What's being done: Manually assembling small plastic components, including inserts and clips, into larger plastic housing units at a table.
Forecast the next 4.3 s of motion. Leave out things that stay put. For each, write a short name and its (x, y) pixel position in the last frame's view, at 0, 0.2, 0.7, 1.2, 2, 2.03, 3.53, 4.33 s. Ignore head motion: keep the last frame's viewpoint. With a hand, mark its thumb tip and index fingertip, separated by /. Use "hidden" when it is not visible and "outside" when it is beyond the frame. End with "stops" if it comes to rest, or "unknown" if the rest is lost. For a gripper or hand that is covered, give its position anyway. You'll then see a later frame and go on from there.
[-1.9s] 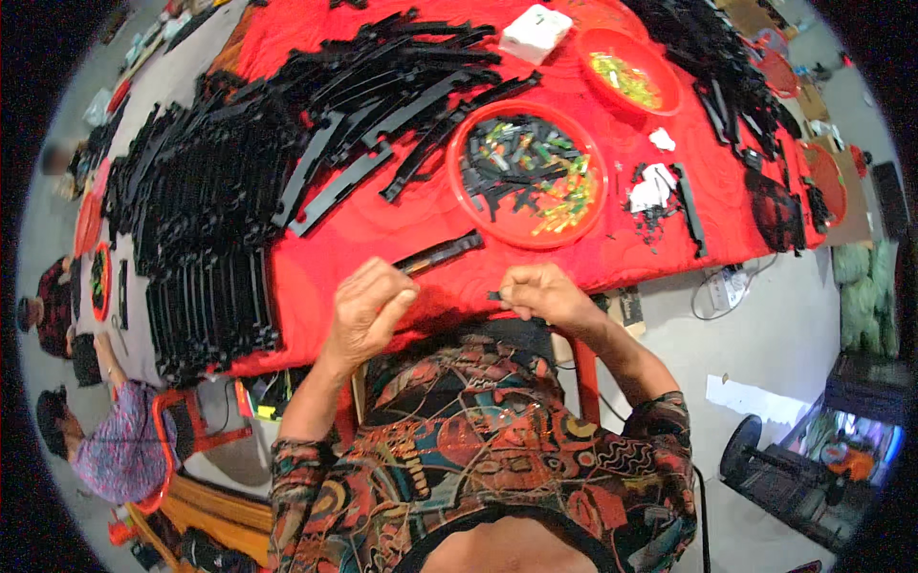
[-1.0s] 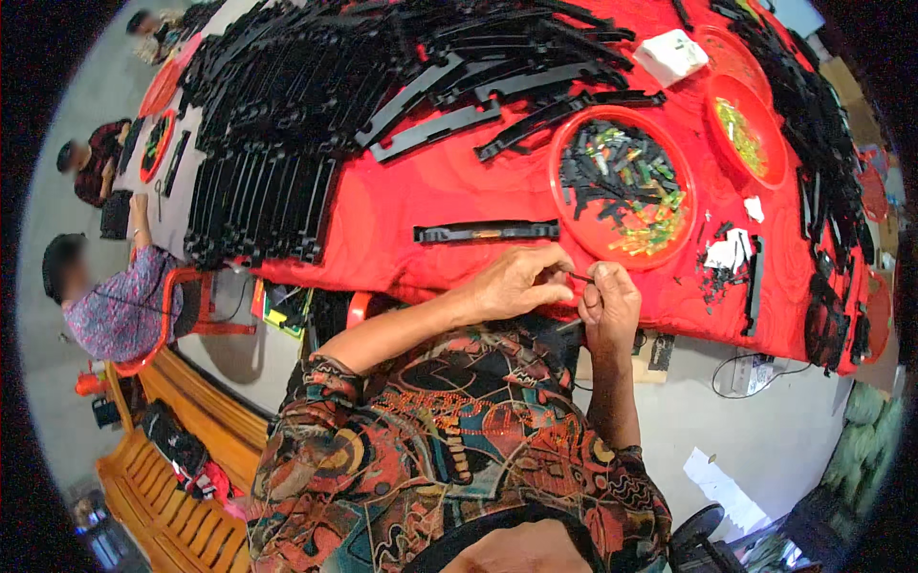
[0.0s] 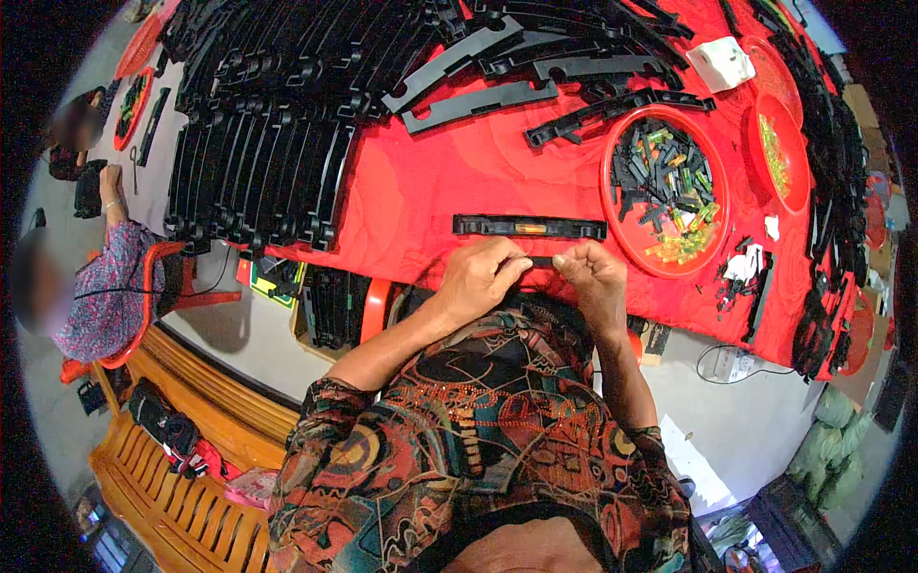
small black strip: (542, 262) (554, 229) (526, 229) (519, 228) (517, 227) (519, 226) hidden hidden
thin metal rod tool: hidden hidden hidden hidden hidden hidden (594, 255) (568, 234)
left hand: (525, 264)/(515, 261) (500, 242)/(498, 232) (491, 241)/(493, 228) (491, 240)/(492, 228) (507, 226)/(491, 210) (506, 226)/(488, 210) (518, 226)/(507, 206) (520, 226)/(505, 209)
right hand: (560, 256)/(563, 261) (565, 232)/(569, 242) (547, 225)/(556, 236) (539, 225)/(555, 234) (536, 224)/(550, 229) (535, 223)/(550, 228) (618, 217)/(607, 227) (625, 197)/(611, 223)

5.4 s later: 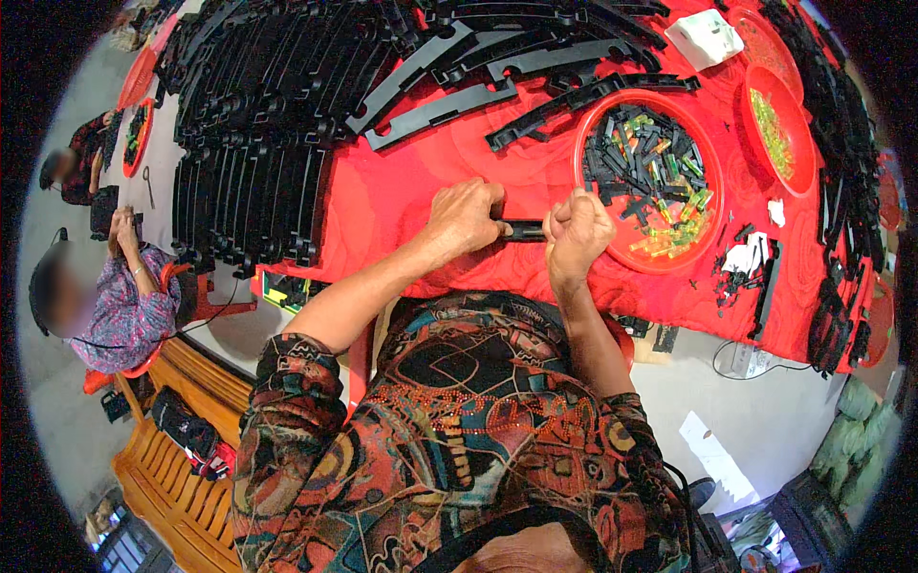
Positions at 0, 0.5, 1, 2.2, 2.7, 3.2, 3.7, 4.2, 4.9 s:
long black plastic housing: (516, 231) (516, 223) (532, 227) (507, 231) (502, 233) stops
thin metal rod tool: (539, 236) (602, 242) (606, 283) (587, 255) (538, 234) (531, 235) (525, 232) (531, 233) (521, 227)
left hand: (506, 231)/(488, 213) (505, 224)/(488, 206) (506, 241)/(535, 239) (486, 247)/(491, 219) (480, 243)/(496, 230) stops
right hand: (581, 190)/(571, 217) (662, 220)/(643, 242) (664, 257)/(644, 277) (662, 228)/(642, 249) (592, 192)/(574, 216) (591, 187)/(566, 212) (583, 178)/(565, 205) (590, 184)/(571, 211) (554, 174)/(541, 201)

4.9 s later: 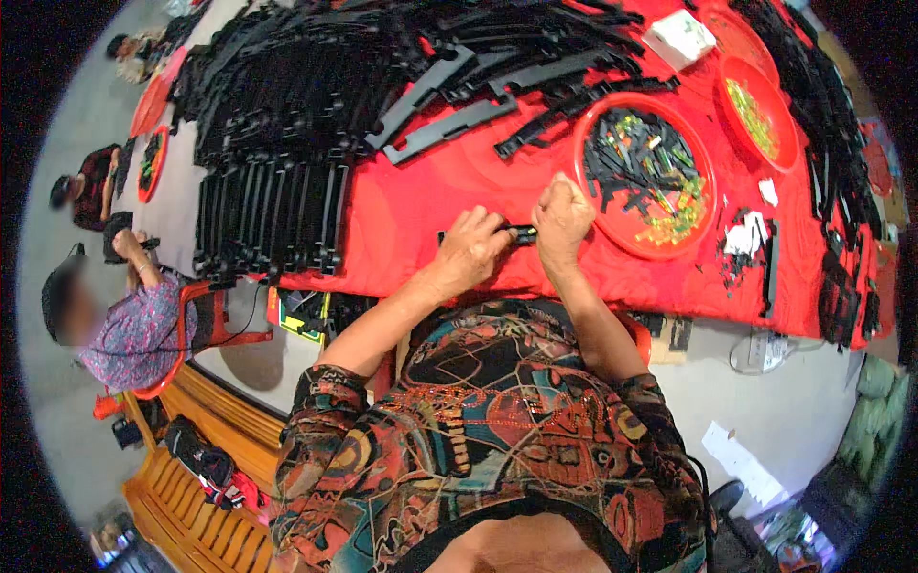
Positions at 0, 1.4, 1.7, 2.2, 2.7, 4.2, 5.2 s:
long black plastic housing: (509, 235) (325, 211) (325, 213) (330, 210) (336, 227) stops
thin metal rod tool: (532, 229) (563, 232) (561, 235) (556, 231) (577, 247) (571, 236) (570, 234)
left hand: (500, 245)/(511, 234) (325, 231)/(313, 231) (323, 237)/(313, 235) (330, 227)/(316, 227) (396, 210)/(385, 202) (438, 228)/(471, 199) (405, 213)/(412, 225)
right hand: (558, 178)/(549, 203) (543, 215)/(550, 236) (540, 219)/(548, 238) (537, 216)/(544, 232) (552, 225)/(547, 243) (543, 223)/(544, 243) (541, 222)/(543, 241)

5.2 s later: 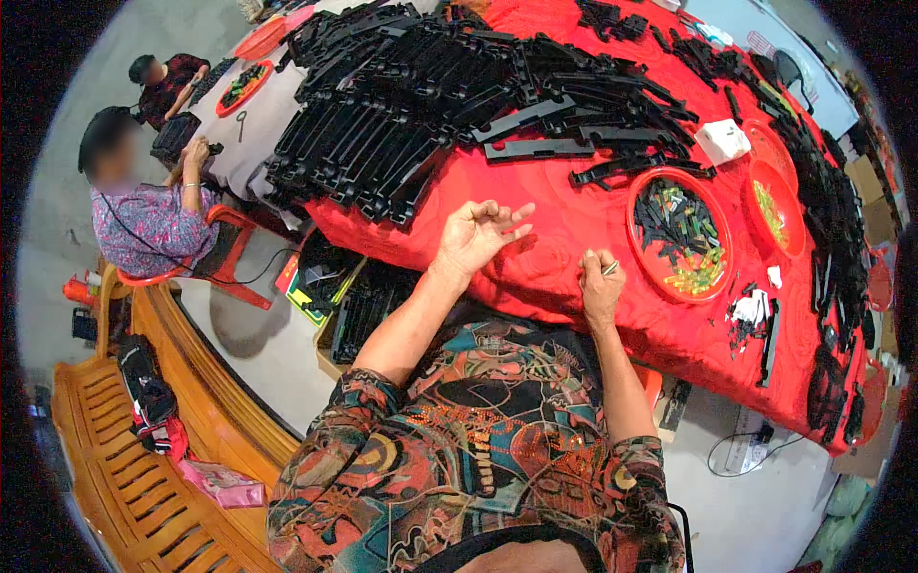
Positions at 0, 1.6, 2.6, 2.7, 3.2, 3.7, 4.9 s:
long black plastic housing: (612, 168) (612, 168) (612, 168) (612, 168) (600, 174) (574, 254) (570, 254)
thin metal rod tool: (610, 268) (599, 273) (600, 272) (597, 272) (583, 283) (675, 268) (704, 249)
left hand: (482, 201)/(487, 210) (519, 191)/(523, 200) (557, 210)/(558, 213) (571, 200)/(565, 195) (555, 199)/(545, 184) (517, 257)/(522, 236) (520, 260)/(521, 238)
right hand: (588, 252)/(585, 269) (580, 259)/(581, 276) (583, 258)/(580, 276) (580, 260)/(577, 277) (568, 267)/(576, 283) (659, 255)/(657, 268) (696, 251)/(704, 248)

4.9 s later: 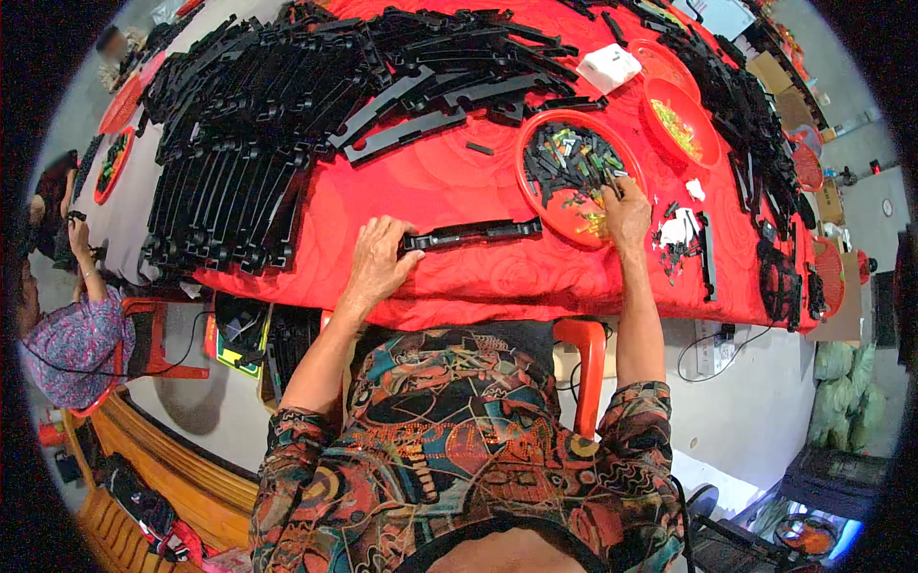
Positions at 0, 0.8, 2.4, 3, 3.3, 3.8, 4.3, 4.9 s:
long black plastic housing: (468, 233) (470, 236) (472, 232) (473, 231) (475, 235) (470, 247) (472, 253) (471, 255)
thin metal rod tool: (614, 185) (511, 211) (514, 254) (599, 220) (588, 206) (531, 230) (506, 248) (493, 257)
small black strip: hidden hidden (484, 266) (511, 249) (511, 249) (511, 249) hidden hidden
small yellow-green insert: hidden hidden hidden hidden (583, 214) (502, 240) (475, 255) (470, 259)
left hand: (419, 254)/(412, 231) (381, 191)/(376, 163) (454, 277)/(446, 271) (431, 249)/(433, 220) (432, 251)/(432, 218) (428, 277)/(431, 250) (430, 284)/(434, 254) (453, 281)/(458, 260)
right hand: (606, 189)/(614, 183) (491, 226)/(501, 226) (501, 266)/(508, 273) (590, 225)/(594, 215) (588, 216)/(590, 207) (514, 229)/(522, 223) (491, 245)/(496, 252) (488, 255)/(492, 252)

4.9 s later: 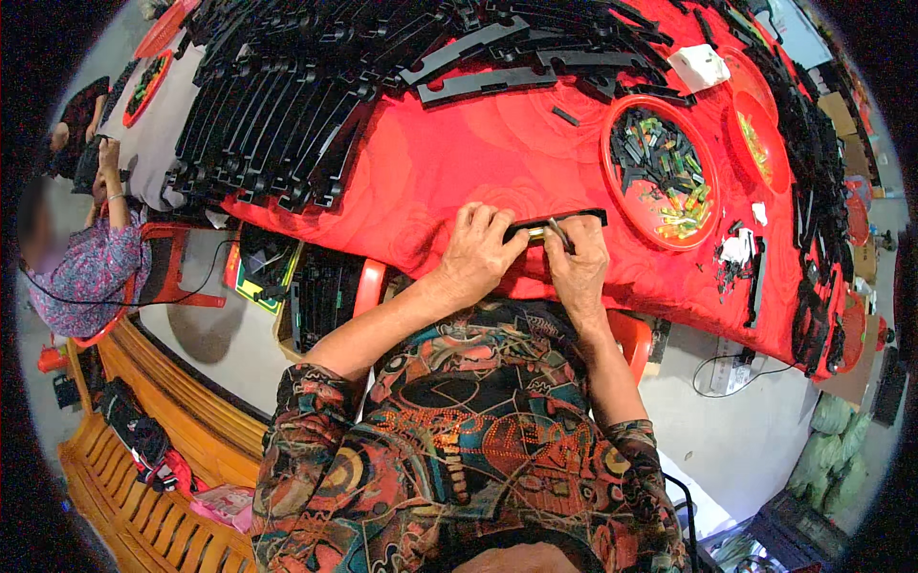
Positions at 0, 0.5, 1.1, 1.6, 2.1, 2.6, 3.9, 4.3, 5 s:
long black plastic housing: (536, 228) (536, 229) (535, 229) (528, 229) (528, 228) (531, 220) (523, 204) stops
thin metal rod tool: (559, 235) (560, 237) (562, 233) (542, 234) (534, 244) (552, 225) hidden hidden (609, 204)
small yellow-green insert: (535, 232) (534, 232) (531, 232) (529, 229) (528, 226) (527, 223) hidden hidden (529, 207)
left hand: (513, 252)/(522, 231) (510, 248)/(517, 230) (498, 245)/(511, 218) (503, 245)/(514, 227) (501, 243)/(508, 229) (498, 230)/(501, 223) (508, 218)/(512, 207) (511, 214)/(513, 205) (502, 215)/(509, 205)
right hand: (554, 232)/(559, 229) (553, 236)/(556, 227) (549, 233)/(558, 228) (537, 232)/(543, 227) (533, 247)/(536, 233) (561, 229)/(559, 216) (565, 169)/(536, 167) (544, 169)/(520, 174) (656, 182)/(640, 165)

